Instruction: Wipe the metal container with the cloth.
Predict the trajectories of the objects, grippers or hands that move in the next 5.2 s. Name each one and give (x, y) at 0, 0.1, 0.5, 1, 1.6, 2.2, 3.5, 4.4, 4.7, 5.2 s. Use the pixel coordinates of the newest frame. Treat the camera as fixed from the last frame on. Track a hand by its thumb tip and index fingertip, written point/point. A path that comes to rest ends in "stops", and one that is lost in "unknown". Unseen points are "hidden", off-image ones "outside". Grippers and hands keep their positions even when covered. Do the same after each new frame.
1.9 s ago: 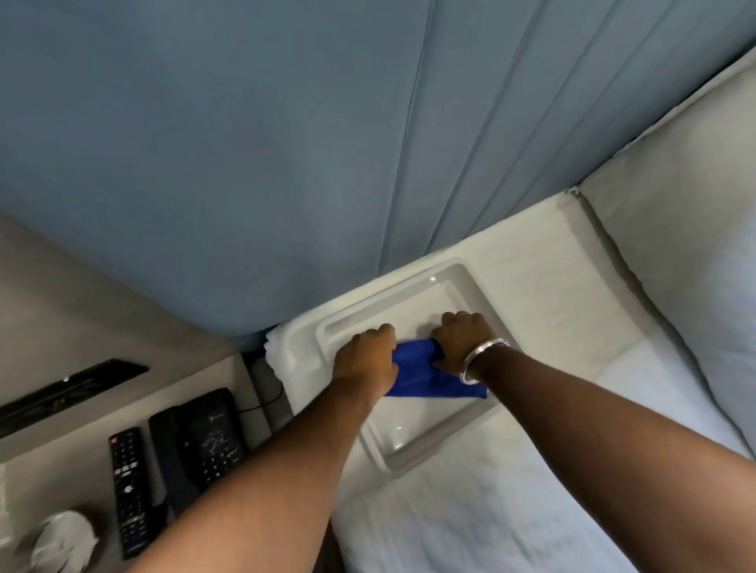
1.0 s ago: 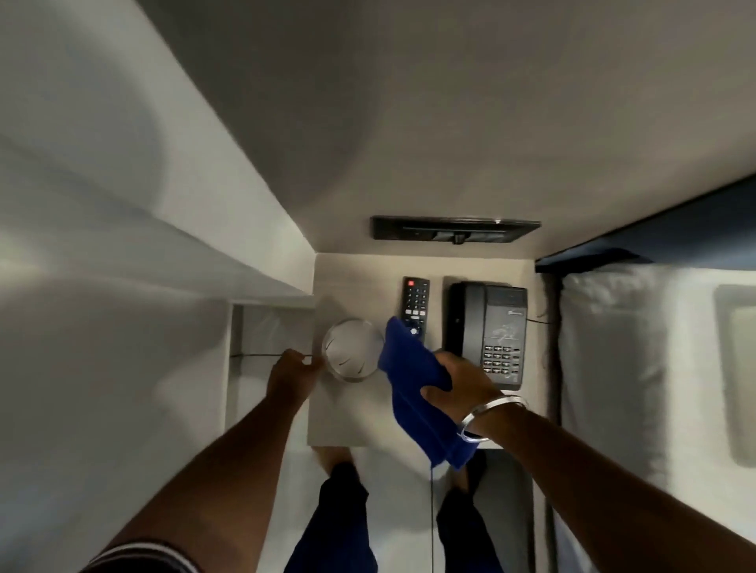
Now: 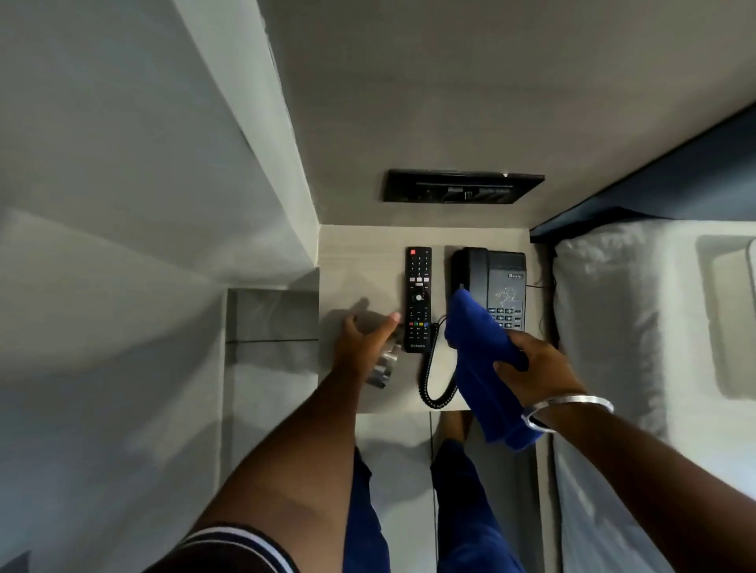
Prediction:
blue cloth: (487, 370) (488, 378) (506, 378) hidden hidden hidden hidden hidden hidden hidden
round steel container: (378, 351) (379, 357) (395, 346) hidden hidden hidden hidden hidden hidden hidden
left hand: (399, 316)/(366, 316) (413, 335)/(382, 325) (367, 316)/(387, 321) unknown
right hand: (497, 363)/(496, 341) (499, 371)/(498, 349) (514, 368)/(500, 344) unknown

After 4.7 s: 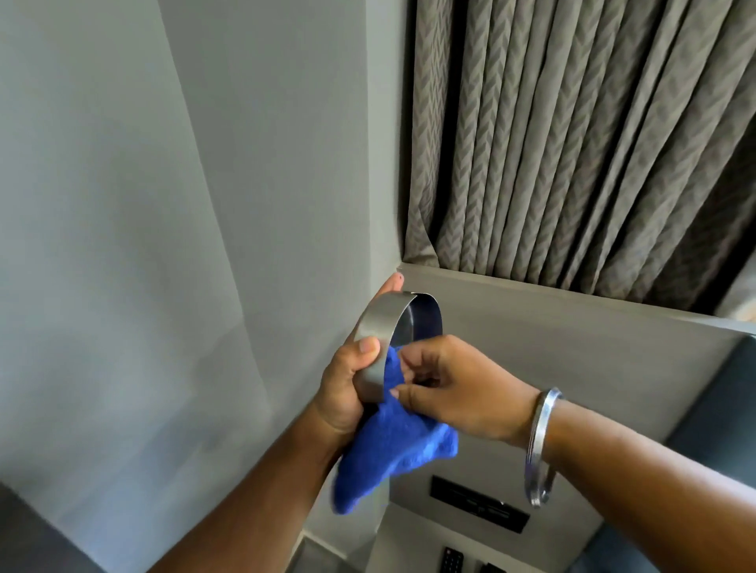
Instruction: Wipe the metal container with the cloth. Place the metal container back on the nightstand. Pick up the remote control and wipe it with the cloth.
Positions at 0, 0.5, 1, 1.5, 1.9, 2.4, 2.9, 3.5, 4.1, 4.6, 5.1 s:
blue cloth: (390, 439) (431, 340) (443, 404) (426, 401) (439, 405) (436, 412) (494, 518) outside outside outside (317, 345)
round steel container: (397, 340) (330, 327) (312, 320) (331, 326) (310, 356) (395, 386) (408, 511) outside stops
black remote control: (451, 561) (451, 561) (451, 561) (451, 561) (451, 561) (451, 561) (451, 561) (451, 561) (465, 544) (484, 461) (307, 421)
left hand: (404, 336)/(411, 296) (295, 307)/(342, 285) (268, 299)/(339, 279) (290, 299)/(336, 286) (270, 326)/(338, 297) (394, 369)/(427, 377) (389, 498)/(402, 502) outside outside/(451, 570) (442, 491)/(449, 501) (309, 320)/(341, 345)
right hand: (394, 388)/(409, 392) (460, 282)/(434, 276) (485, 335)/(426, 350) (447, 351)/(417, 351) (452, 362)/(425, 357) (410, 406)/(398, 412) (512, 493)/(490, 482) outside outside outside (326, 364)/(307, 333)

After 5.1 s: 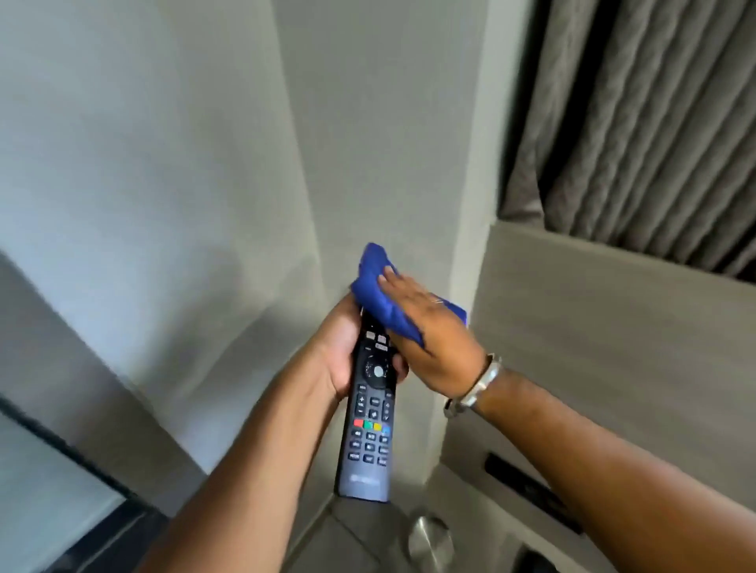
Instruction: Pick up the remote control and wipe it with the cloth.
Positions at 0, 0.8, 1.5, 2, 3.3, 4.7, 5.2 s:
blue cloth: (390, 301) (317, 459) (323, 399) (441, 269) (347, 357) (383, 342) (440, 452)
black remote control: (373, 396) outside (317, 369) (262, 313) (270, 318) (332, 367) (279, 339)
left hand: (385, 273)/(417, 305) (314, 409)/(346, 423) (301, 249)/(349, 267) (252, 183)/(314, 207) (255, 179)/(316, 210) (341, 212)/(389, 249) (306, 184)/(354, 222)
right hand: (398, 323)/(381, 287) (329, 473)/(299, 425) (351, 414)/(310, 396) (441, 214)/(434, 229) (369, 376)/(319, 355) (401, 367)/(346, 353) (452, 463)/(398, 461)

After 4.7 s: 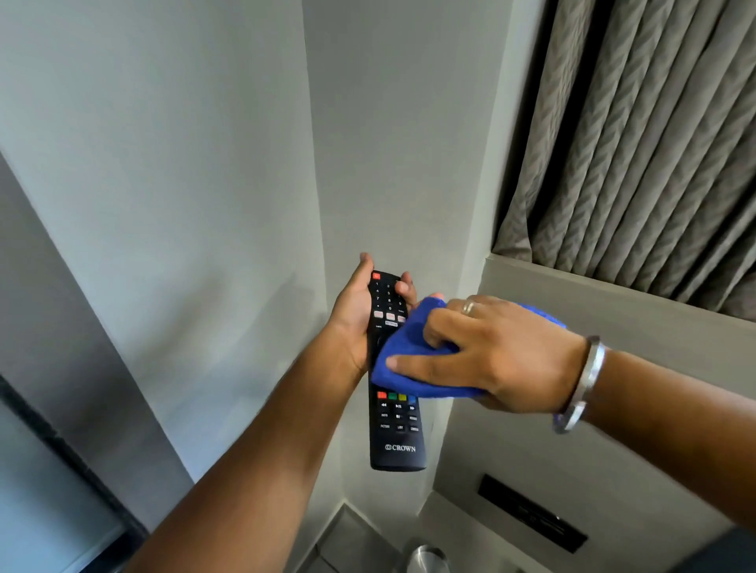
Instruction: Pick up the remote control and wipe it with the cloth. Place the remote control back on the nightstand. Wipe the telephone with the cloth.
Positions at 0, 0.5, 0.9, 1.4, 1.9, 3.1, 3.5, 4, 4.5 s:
blue cloth: (423, 352) (469, 450) (413, 396) (418, 337) (466, 283) outside outside outside outside
black remote control: (393, 369) (354, 345) (382, 336) (408, 367) (410, 373) outside outside outside outside
left hand: (370, 245)/(413, 276) (343, 221)/(387, 253) (339, 215)/(394, 238) (363, 227)/(413, 260) (369, 243)/(430, 264) (496, 537)/(506, 557) (489, 539)/(488, 558) (492, 536)/(483, 540) outside
right hand: (438, 373)/(391, 362) (479, 460)/(433, 459) (413, 418)/(365, 385) (425, 363)/(381, 338) (451, 259)/(418, 230) outside outside outside outside

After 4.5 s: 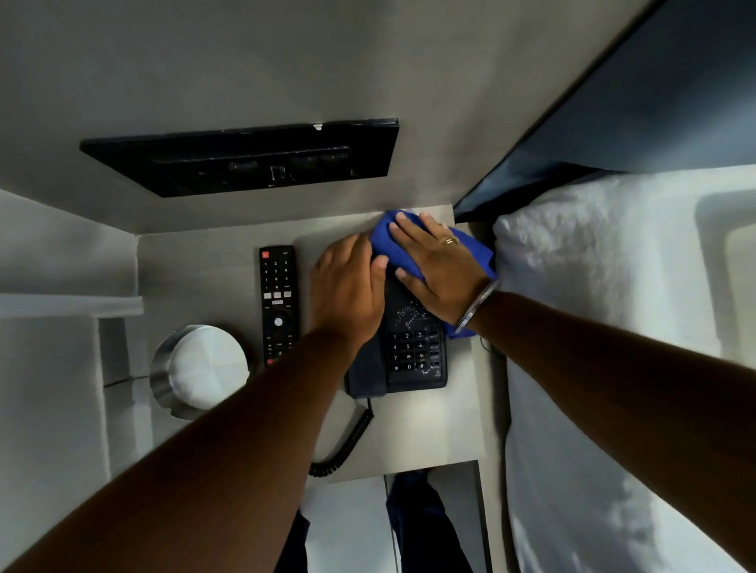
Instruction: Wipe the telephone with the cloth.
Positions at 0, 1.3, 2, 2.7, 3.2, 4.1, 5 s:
blue cloth: (431, 254) (458, 334) (457, 347) (469, 365) (460, 380) (427, 377) (424, 372)
left hand: (380, 254)/(368, 241) (388, 257)/(367, 239) (385, 258)/(368, 244) (390, 258)/(368, 245) (391, 258)/(369, 245) (389, 258)/(368, 246) (396, 260)/(368, 246)
right hand: (398, 268)/(397, 222) (467, 357)/(459, 325) (470, 365)/(463, 325) (475, 372)/(466, 331) (455, 425)/(441, 378) (429, 409)/(410, 369) (418, 419)/(396, 384)

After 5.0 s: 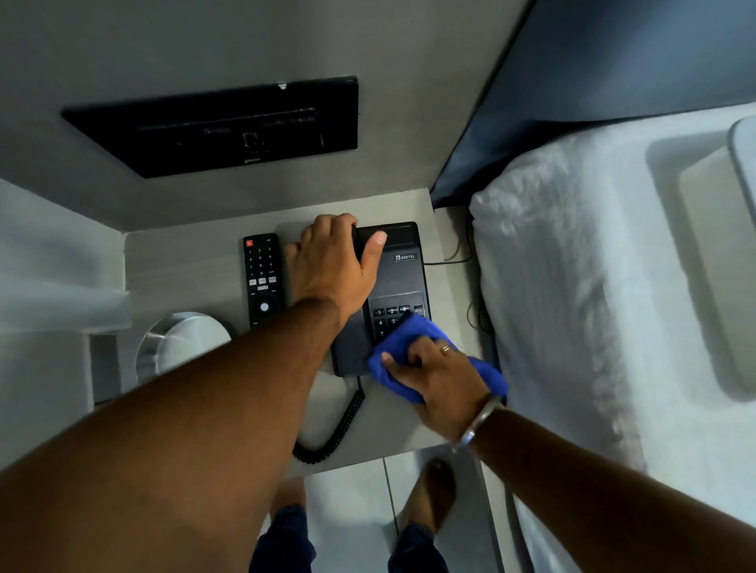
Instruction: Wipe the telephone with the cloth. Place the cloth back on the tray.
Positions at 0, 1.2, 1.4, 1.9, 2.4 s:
blue cloth: (413, 348) (382, 299) (345, 280) (481, 152) outside
left hand: (376, 235)/(350, 229) (313, 310)/(276, 301) (314, 323)/(277, 310) (296, 200)/(317, 203) outside
right hand: (411, 397)/(385, 362) (396, 317)/(373, 283) (339, 299)/(321, 271) (571, 92)/(541, 76) outside

